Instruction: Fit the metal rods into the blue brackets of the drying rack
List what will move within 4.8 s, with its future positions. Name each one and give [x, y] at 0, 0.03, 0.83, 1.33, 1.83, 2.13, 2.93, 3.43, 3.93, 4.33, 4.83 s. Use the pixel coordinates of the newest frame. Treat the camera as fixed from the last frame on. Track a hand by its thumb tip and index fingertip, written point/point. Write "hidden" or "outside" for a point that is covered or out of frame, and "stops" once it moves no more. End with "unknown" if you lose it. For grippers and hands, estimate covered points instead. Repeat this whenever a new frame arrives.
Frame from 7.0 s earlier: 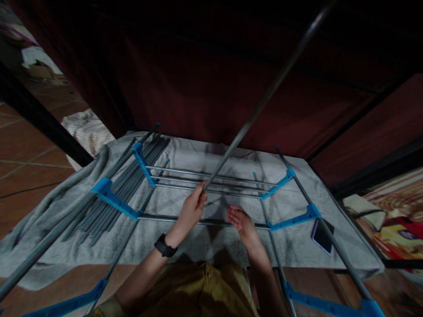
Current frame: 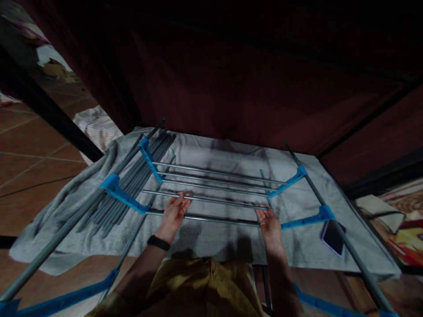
silver metal rod: [211, 200] [212, 200] [212, 199] [212, 200] [208, 199] [207, 198] [206, 199] [202, 198] [199, 197] [196, 198] [193, 197]
left hand: [185, 196]/[179, 199] [185, 196]/[179, 199] [194, 199]/[187, 201] [195, 198]/[189, 201] [203, 200]/[197, 201] [204, 200]/[197, 201] [208, 201]/[203, 201] [211, 202]/[208, 200] [209, 201]/[204, 201] [214, 203]/[211, 201] [220, 204]/[217, 202]
right hand: [267, 208]/[268, 209] [267, 208]/[268, 208] [270, 206]/[270, 209] [266, 205]/[268, 210] [263, 206]/[264, 212] [262, 206]/[263, 211] [261, 207]/[262, 211] [257, 208]/[256, 211] [261, 210]/[262, 208] [259, 208]/[259, 210] [256, 208]/[255, 212]

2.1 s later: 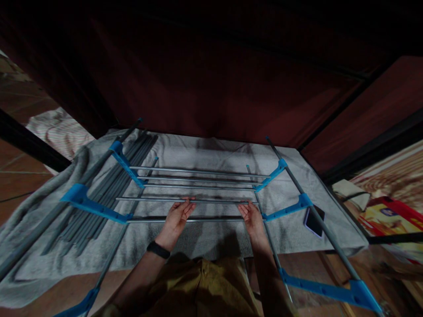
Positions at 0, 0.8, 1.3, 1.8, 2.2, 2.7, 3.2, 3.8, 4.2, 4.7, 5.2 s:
silver metal rod: [194, 200] [193, 200] [188, 201] [186, 200] [182, 200] [178, 200] stops
left hand: [190, 202]/[183, 204] [195, 202]/[190, 203] [198, 203]/[194, 201] [196, 202]/[190, 203] [202, 203]/[198, 202] [207, 204]/[204, 203] [209, 203]/[204, 203] [209, 204]/[206, 203] [209, 204]/[206, 203] [212, 205]/[210, 203] [214, 205]/[212, 203]
right hand: [249, 202]/[250, 206] [248, 202]/[249, 206] [244, 203]/[244, 207] [248, 205]/[250, 203] [246, 204]/[246, 205] [243, 204]/[243, 208] [237, 205]/[238, 209] [230, 205]/[230, 207] [233, 204]/[232, 208] [233, 204]/[232, 208] [229, 205]/[229, 208]

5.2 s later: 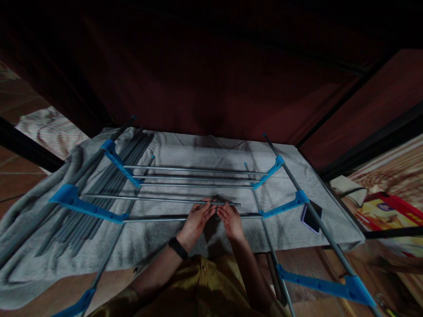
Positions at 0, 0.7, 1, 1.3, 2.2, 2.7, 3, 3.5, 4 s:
silver metal rod: [172, 200] [187, 200] [197, 200] [203, 199] stops
left hand: [211, 204]/[209, 202] [199, 199]/[199, 200] [183, 198]/[185, 197] [167, 197]/[170, 196] [150, 197]/[151, 196] [148, 199]/[144, 199] [145, 200]/[143, 198] [145, 200]/[141, 199] [141, 202]/[138, 202]
right hand: [226, 203]/[226, 206] [236, 201]/[235, 205] [247, 200]/[246, 204] [252, 201]/[252, 205] [252, 200]/[252, 203] [250, 199]/[250, 202] [252, 200]/[252, 202] [250, 198]/[249, 199] [258, 197]/[257, 197]

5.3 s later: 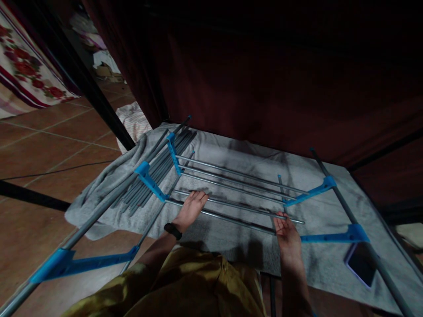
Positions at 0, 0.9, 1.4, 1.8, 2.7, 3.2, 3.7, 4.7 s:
left hand: [204, 201]/[210, 199] [209, 202]/[214, 201] [204, 196]/[207, 193] [204, 193]/[205, 188] [202, 190]/[197, 194] [196, 189]/[196, 188] [188, 185]/[191, 186] [200, 190]/[196, 194]

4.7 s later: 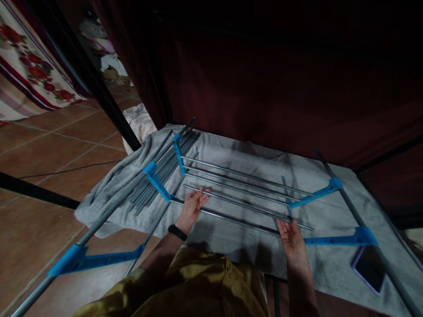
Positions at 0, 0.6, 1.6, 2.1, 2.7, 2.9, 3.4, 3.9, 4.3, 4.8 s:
silver metal rod: [243, 205] [242, 205] [242, 206] [240, 200] [238, 199] [236, 196] [237, 193] [230, 188] [220, 182] [205, 171]
left hand: [204, 190]/[200, 194] [206, 192]/[201, 196] [207, 193]/[202, 196] [211, 187]/[210, 187] [209, 182]/[210, 182] [208, 180]/[208, 181] [210, 176]/[209, 175] [219, 179]/[216, 175] [230, 184]/[225, 178] [233, 185]/[228, 178]
right hand: [293, 221]/[291, 224] [289, 222]/[290, 225] [290, 222]/[290, 225] [290, 222]/[290, 223] [290, 223]/[291, 221] [289, 223]/[292, 222] [290, 222]/[296, 223] [286, 222]/[294, 223] [279, 219]/[286, 220] [268, 221]/[273, 221]

